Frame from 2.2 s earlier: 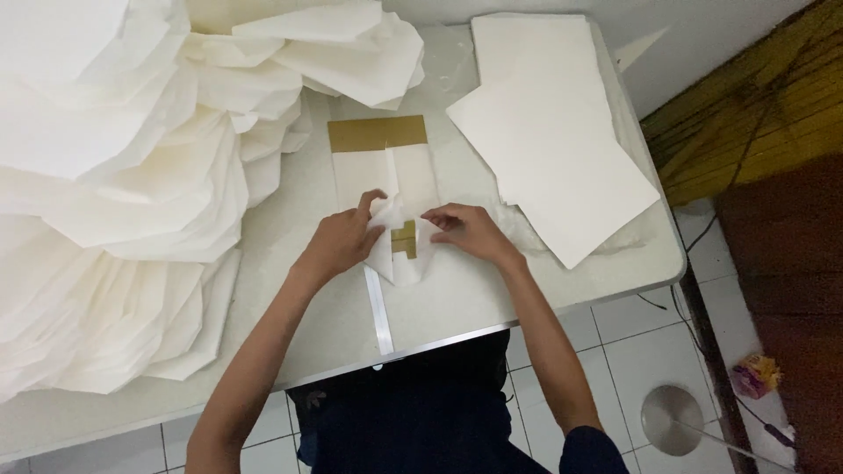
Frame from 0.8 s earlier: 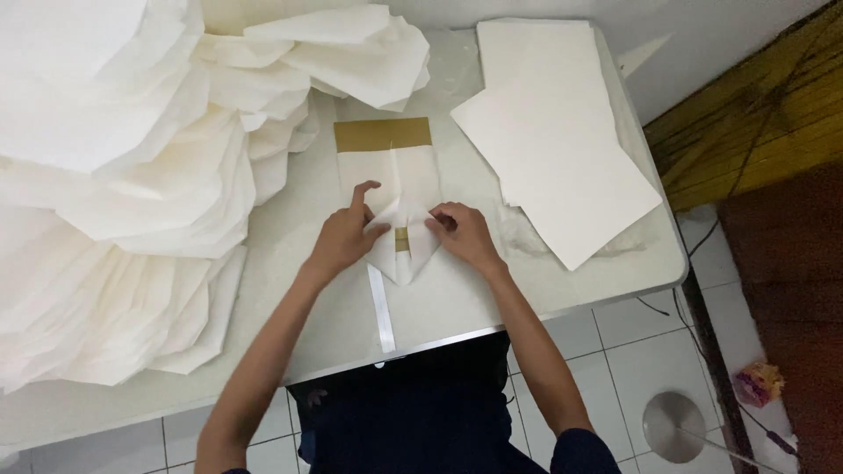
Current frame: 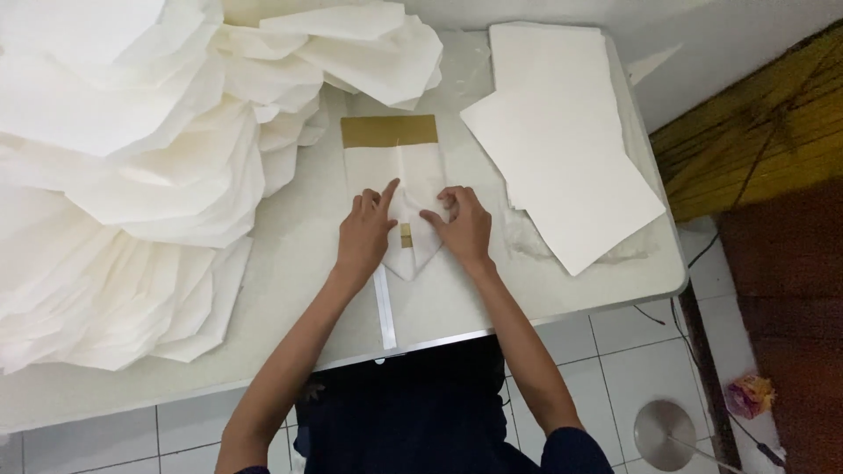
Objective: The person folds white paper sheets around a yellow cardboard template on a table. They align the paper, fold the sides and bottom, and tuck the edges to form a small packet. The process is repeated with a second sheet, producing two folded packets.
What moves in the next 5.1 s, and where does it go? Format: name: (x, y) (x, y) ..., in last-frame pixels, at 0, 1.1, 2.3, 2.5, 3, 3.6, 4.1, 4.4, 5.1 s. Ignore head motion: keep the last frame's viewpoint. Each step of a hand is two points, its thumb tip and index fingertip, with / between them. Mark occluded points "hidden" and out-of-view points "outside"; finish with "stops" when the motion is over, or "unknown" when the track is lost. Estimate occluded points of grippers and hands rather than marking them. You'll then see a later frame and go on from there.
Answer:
left hand: (392, 222)/(395, 182) (393, 224)/(427, 189) (385, 211)/(371, 210) (363, 222)/(370, 214) (370, 223)/(386, 201) (387, 228)/(403, 180) (410, 258)/(401, 205) (413, 267)/(398, 214) (412, 280)/(399, 265)
right hand: (423, 212)/(440, 199) (418, 214)/(431, 194) (419, 213)/(411, 198) (425, 209)/(411, 196) (423, 211)/(417, 198) (414, 222)/(415, 197) (412, 264)/(411, 217) (406, 271)/(414, 218) (429, 238)/(421, 228)

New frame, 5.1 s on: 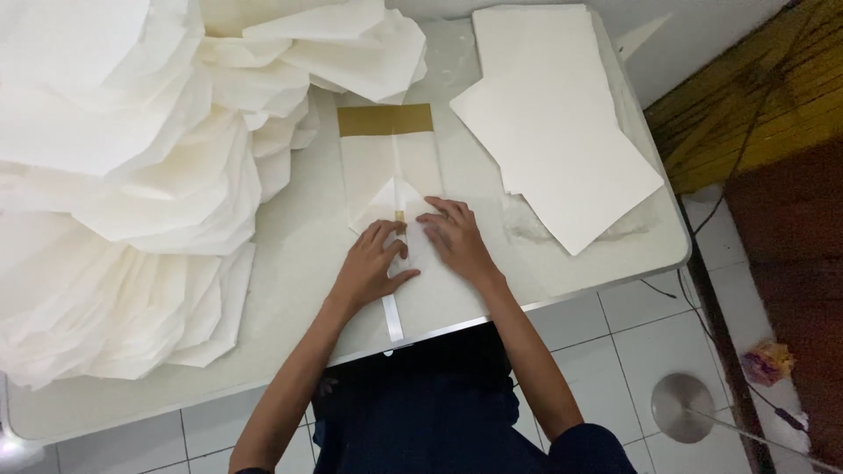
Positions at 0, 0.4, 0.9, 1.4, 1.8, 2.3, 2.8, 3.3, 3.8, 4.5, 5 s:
left hand: (415, 272)/(400, 258) (407, 253)/(402, 250) (412, 251)/(405, 229) (402, 256)/(387, 242) (399, 246)/(394, 240) (394, 231)/(382, 207) (384, 231)/(388, 205) (389, 187)/(384, 164) (400, 180)/(400, 175) (402, 183)/(402, 181) (394, 212)/(399, 212)
right hand: (427, 229)/(419, 219) (419, 245)/(416, 223) (416, 241)/(417, 236) (417, 242)/(418, 232) (416, 244)/(420, 243) (412, 232)/(414, 232) (410, 231)/(412, 223) (409, 230)/(405, 226) (412, 229)/(395, 214) (413, 229)/(396, 216) (420, 239)/(404, 225)

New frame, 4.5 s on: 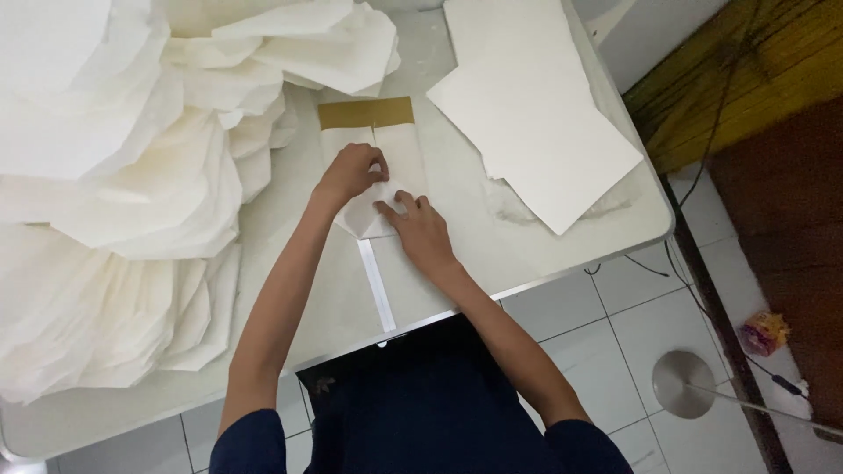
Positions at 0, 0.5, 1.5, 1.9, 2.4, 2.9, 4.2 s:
left hand: (385, 177)/(385, 175) (378, 205)/(383, 205) (393, 221)/(391, 219) (384, 219)/(388, 187) (380, 221)/(379, 222) (389, 233)/(387, 216) (376, 196)/(364, 161)
right hand: (398, 219)/(380, 208) (406, 229)/(389, 217) (401, 216)/(410, 201) (403, 216)/(402, 215) (404, 222)/(402, 215) (407, 224)/(403, 220) (402, 233)/(402, 227)

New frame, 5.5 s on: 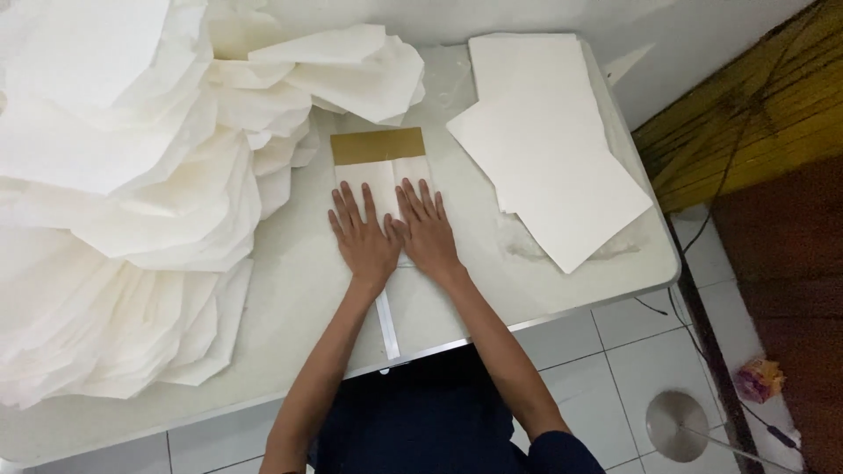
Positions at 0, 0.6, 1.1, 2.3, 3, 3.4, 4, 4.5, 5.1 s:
yellow cardboard template: (378, 146) (380, 146) (373, 137) (298, 182) (242, 137) (253, 160) (396, 229) (405, 235) (399, 232)
white paper sheet: (387, 205) (386, 205) (387, 214) (376, 196) (411, 173) (437, 151) (487, 136) (404, 130) outside
left hand: (387, 216)/(364, 187) (382, 212)/(340, 197) (359, 203)/(369, 211) (274, 229)/(280, 219) (131, 200)/(128, 168) (129, 192)/(149, 187) (350, 173)/(336, 155) (376, 186)/(351, 154) (365, 188)/(343, 152)
right hand: (393, 219)/(396, 188) (397, 219)/(388, 193) (403, 222)/(403, 194) (430, 208)/(424, 204) (452, 196)/(453, 210) (469, 192)/(468, 182) (506, 195)/(516, 187) (454, 181)/(469, 168) (199, 23)/(164, 12)

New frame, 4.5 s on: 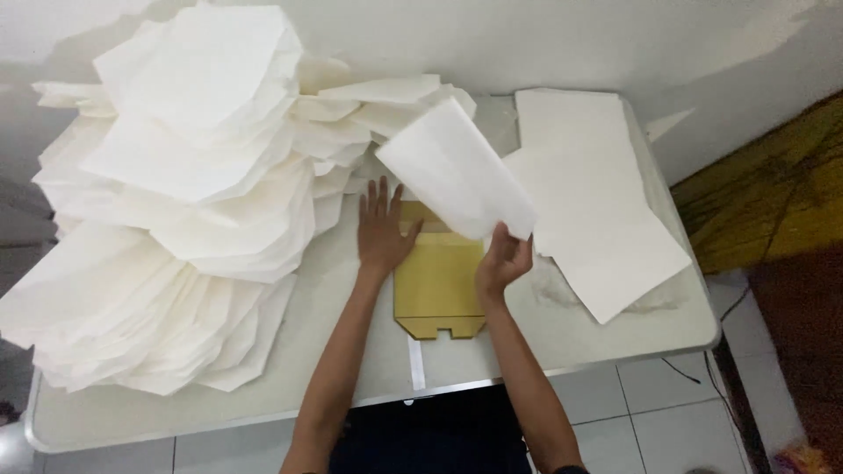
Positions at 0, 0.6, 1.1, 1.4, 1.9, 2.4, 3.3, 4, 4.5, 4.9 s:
yellow cardboard template: (439, 270) (433, 265) (433, 265) (433, 265) (433, 265) (433, 265) (400, 282) (440, 249) (434, 245) (436, 228)
white paper sheet: (456, 171) (210, 42) (214, 86) stops
white paper sheet: (593, 230) (593, 230) (593, 230) (593, 230) (593, 230) (594, 236) (502, 213) (503, 241) (485, 203) (430, 304)
left hand: (421, 220)/(401, 188) (409, 221)/(393, 185) (410, 219)/(396, 186) (418, 220)/(397, 192) (423, 213)/(399, 186) (424, 218)/(404, 191) (358, 203)/(379, 196) (408, 190)/(396, 193) (391, 191)/(386, 181) (386, 239)/(386, 226)
right hand: (499, 223)/(515, 213) (306, 69)/(284, 60) (363, 75)/(300, 43) (450, 158)/(434, 140) (524, 219)/(533, 205) (529, 223)/(531, 226) (456, 244)/(458, 250) (460, 237)/(452, 239) (475, 245)/(478, 221) (483, 232)/(487, 216)

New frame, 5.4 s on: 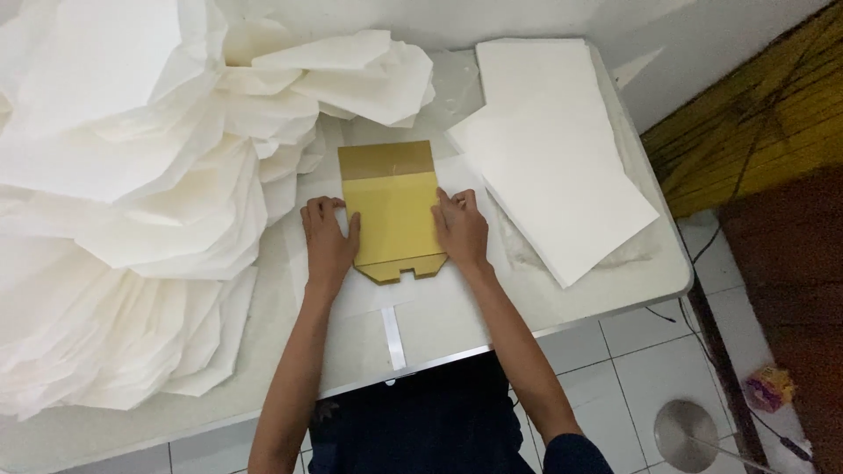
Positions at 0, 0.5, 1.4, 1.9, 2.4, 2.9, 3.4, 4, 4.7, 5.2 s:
left hand: (353, 213)/(343, 207) (354, 213)/(338, 197) (355, 213)/(340, 197) (352, 212)/(339, 197) (352, 214)/(338, 197) (394, 239)/(383, 201) (393, 237)/(381, 201) (391, 235)/(378, 200) stops
right hand: (436, 208)/(439, 191) (431, 212)/(438, 193) (431, 212)/(438, 194) (431, 212)/(437, 194) (431, 212)/(436, 194) (430, 210)/(436, 191) (430, 209)/(435, 194) (443, 200)/(447, 185) (479, 197)/(482, 185) (470, 203)/(484, 194)

